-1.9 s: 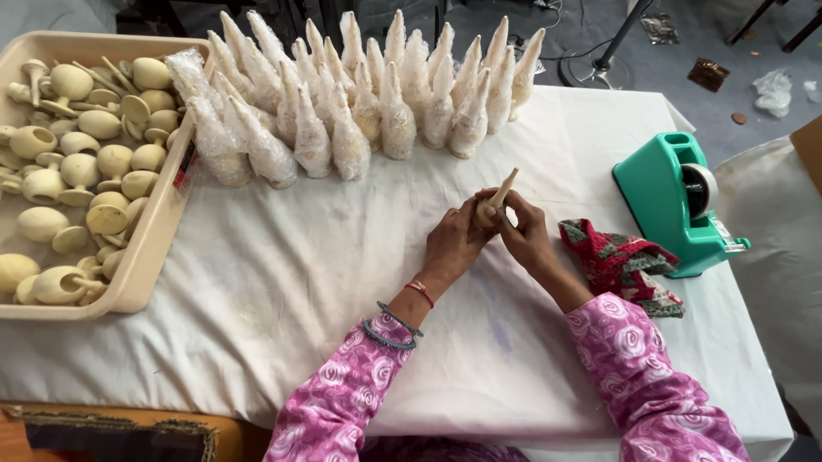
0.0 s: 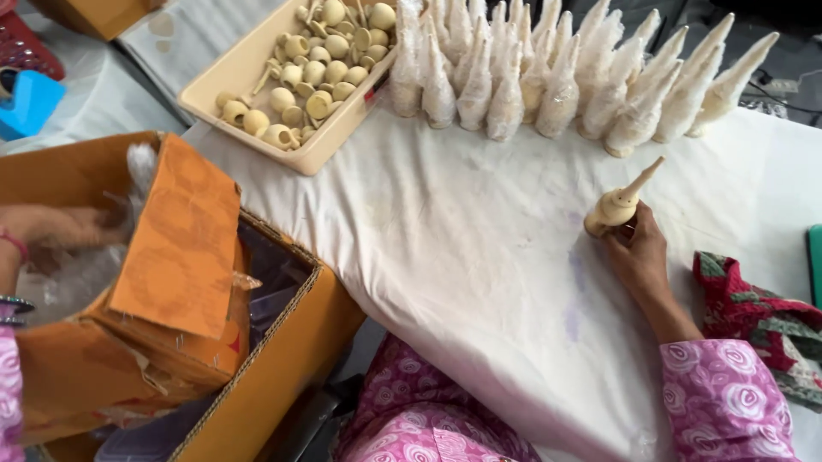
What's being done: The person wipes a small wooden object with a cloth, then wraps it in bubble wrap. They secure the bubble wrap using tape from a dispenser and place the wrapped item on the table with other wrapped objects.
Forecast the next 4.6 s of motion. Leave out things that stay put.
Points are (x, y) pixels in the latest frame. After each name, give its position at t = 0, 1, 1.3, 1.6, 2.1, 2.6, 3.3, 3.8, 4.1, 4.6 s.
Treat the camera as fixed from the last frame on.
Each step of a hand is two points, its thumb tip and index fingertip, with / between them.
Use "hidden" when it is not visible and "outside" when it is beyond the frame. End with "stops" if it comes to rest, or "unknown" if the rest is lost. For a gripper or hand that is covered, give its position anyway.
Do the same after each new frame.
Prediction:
small wooden ornament with pointed spire: (618, 207) (610, 202) (606, 194) (587, 193) stops
clear bubble wrap sheet: hidden hidden hidden (379, 104) (501, 218) (529, 257) (509, 257) (532, 290) (536, 305) (524, 307)
right hand: (600, 231)/(626, 197) (594, 227)/(614, 201) (593, 225)/(625, 191) (581, 243)/(614, 237) (544, 227)/(551, 215) (601, 262)/(601, 245) (532, 289)/(551, 250) (641, 358)/(651, 329) (606, 301)/(637, 277) (594, 312)/(604, 298)

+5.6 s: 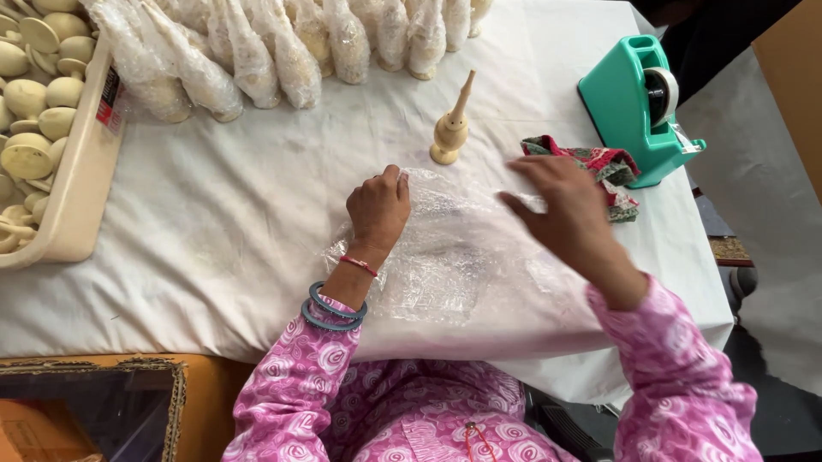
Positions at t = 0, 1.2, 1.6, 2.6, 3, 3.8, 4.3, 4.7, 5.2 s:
small wooden ornament with pointed spire: (451, 130) (451, 130) (451, 130) (451, 130) (468, 134) (482, 203) (503, 167) (473, 181) (461, 163)
clear bubble wrap sheet: (439, 244) (455, 236) (452, 237) (456, 231) (436, 226) (444, 215) (448, 207) (439, 207) (435, 199)
left hand: (406, 176)/(396, 183) (366, 167)/(359, 169) (360, 168)/(357, 148) (490, 243)/(497, 207) (496, 243)/(502, 202) (493, 233)/(500, 176) (449, 143)/(457, 120) (409, 126)/(439, 112) (461, 160)/(454, 144)
right hand: (502, 194)/(510, 163) (533, 141)/(536, 153) (534, 142)/(543, 147) (538, 147)/(555, 128) (457, 151)/(470, 119) (483, 225)/(470, 190) (495, 179)/(499, 141) (466, 203)/(466, 150) (469, 197)/(476, 141)

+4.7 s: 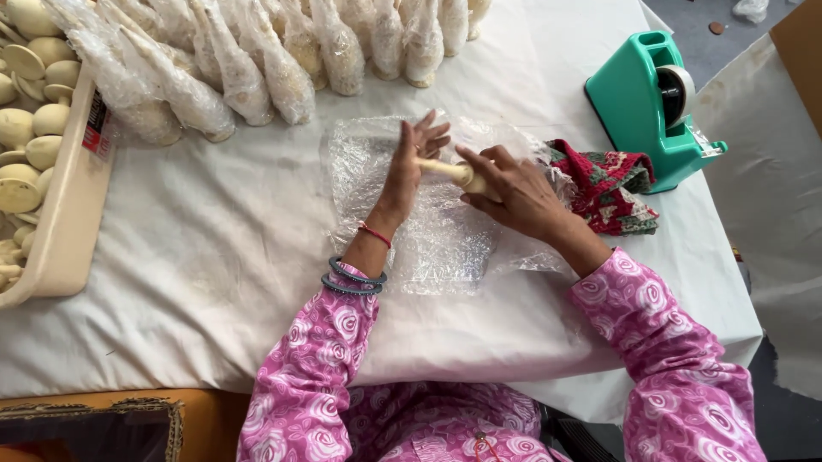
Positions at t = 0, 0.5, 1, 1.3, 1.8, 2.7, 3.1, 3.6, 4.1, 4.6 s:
small wooden ornament with pointed spire: (470, 177) (456, 160) (457, 159) (457, 158) (458, 161) (460, 159) (459, 160) (465, 162) (475, 187) (477, 191)
left hand: (402, 124)/(433, 108) (457, 156)/(448, 140) (467, 178)/(478, 163) (464, 175)/(479, 160) (464, 176)/(479, 164) (469, 178)/(480, 168) (464, 177)/(483, 163) (455, 172)/(474, 141) (424, 138)/(422, 115) (462, 178)/(445, 140)
right hand: (463, 200)/(461, 146) (467, 194)/(471, 136) (562, 123)/(560, 118) (585, 143)/(579, 140) (547, 181)/(530, 140) (520, 234)/(502, 188) (542, 199)/(529, 188) (482, 184)/(481, 144) (496, 198)/(487, 168) (496, 173)/(499, 130)

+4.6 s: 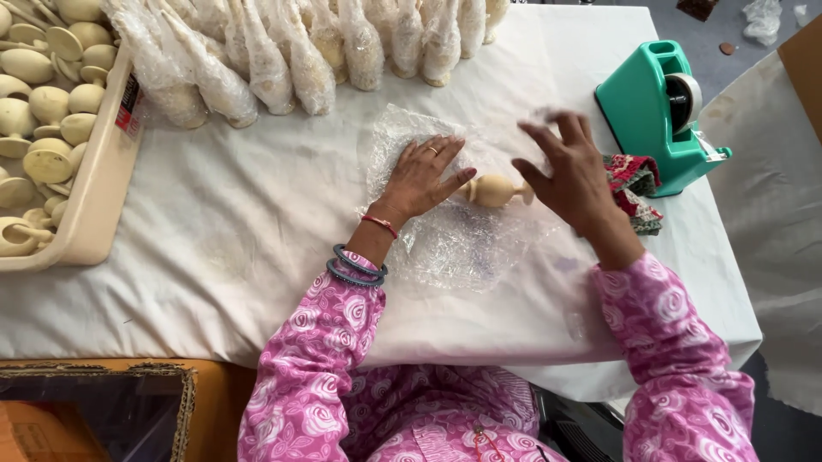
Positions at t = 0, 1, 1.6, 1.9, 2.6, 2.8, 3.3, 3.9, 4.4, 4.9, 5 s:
small wooden ornament with pointed spire: (488, 191) (465, 179) (480, 172) (502, 182) (494, 162) (497, 176) (504, 192) (497, 170) (494, 180) (492, 191) (489, 190)
clear bubble wrap sheet: (460, 203) (481, 196) (473, 204) (469, 192) (455, 175) (453, 188) (458, 187) (448, 191) (450, 195) (434, 189) (429, 188)
left hand: (475, 177)/(459, 140) (447, 192)/(470, 153) (419, 183)/(403, 140) (403, 171)/(405, 142) (459, 228)/(459, 200) (424, 225)/(435, 216) (412, 199)/(414, 194) (480, 267)/(487, 249) (478, 277)/(483, 256) (462, 201)/(447, 185) (498, 231)/(477, 188)
right hand: (509, 173)/(513, 130) (538, 157)/(554, 121) (481, 190)/(473, 155) (503, 204)/(490, 169) (495, 172)/(498, 143) (499, 189)/(493, 156) (501, 203)/(501, 174) (510, 170)/(496, 145) (494, 191)/(491, 155) (499, 185)/(496, 170) (500, 181)/(496, 165)

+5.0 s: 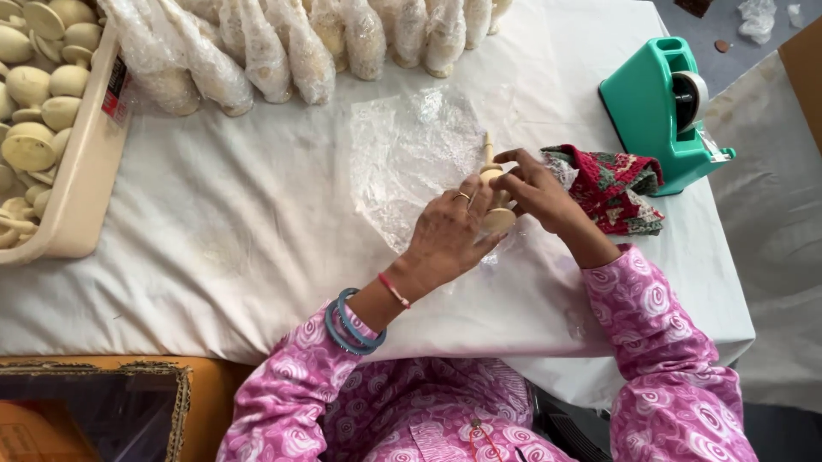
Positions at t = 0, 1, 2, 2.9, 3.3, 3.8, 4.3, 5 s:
small wooden ornament with pointed spire: (492, 185) (555, 186) (477, 170) (480, 186) stops
left hand: (500, 228)/(480, 183) (493, 247)/(487, 213) (500, 262)/(507, 221) (484, 206)/(502, 186) (480, 204)/(499, 195) (478, 202)/(499, 193) (485, 203)/(500, 191) (489, 216)/(496, 203)
right hand: (503, 176)/(499, 159) (566, 178)/(557, 178) (482, 181)/(476, 139) (528, 193)/(541, 142) (545, 179)/(540, 146) (558, 206)/(542, 178) (515, 207)/(507, 178) (538, 164)/(542, 140)

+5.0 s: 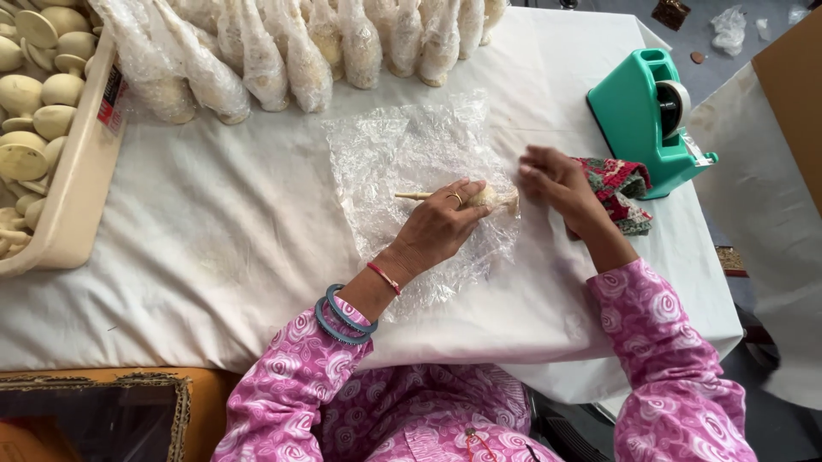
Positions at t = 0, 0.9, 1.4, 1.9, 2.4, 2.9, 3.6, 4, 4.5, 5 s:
clear bubble wrap sheet: (426, 199) (429, 206) (429, 204) (427, 205) (428, 205) (425, 213) (419, 222) (428, 238) stops
left hand: (480, 222)/(486, 210) (468, 214)/(487, 208) (465, 212)/(489, 204) (475, 220)/(480, 205) (467, 198)/(509, 176) (463, 214)/(469, 213) (469, 221)/(458, 220) (433, 172)/(417, 133) (464, 236)/(452, 220) (395, 156)/(378, 141)
right hand: (525, 171)/(528, 148) (515, 190)/(501, 177) (498, 187)/(505, 180) (488, 195)/(505, 181) (488, 200)/(496, 190) (503, 214)/(506, 201) (465, 186)/(470, 175) (460, 194)/(472, 185) (462, 189)/(465, 175) (455, 202)/(469, 182)

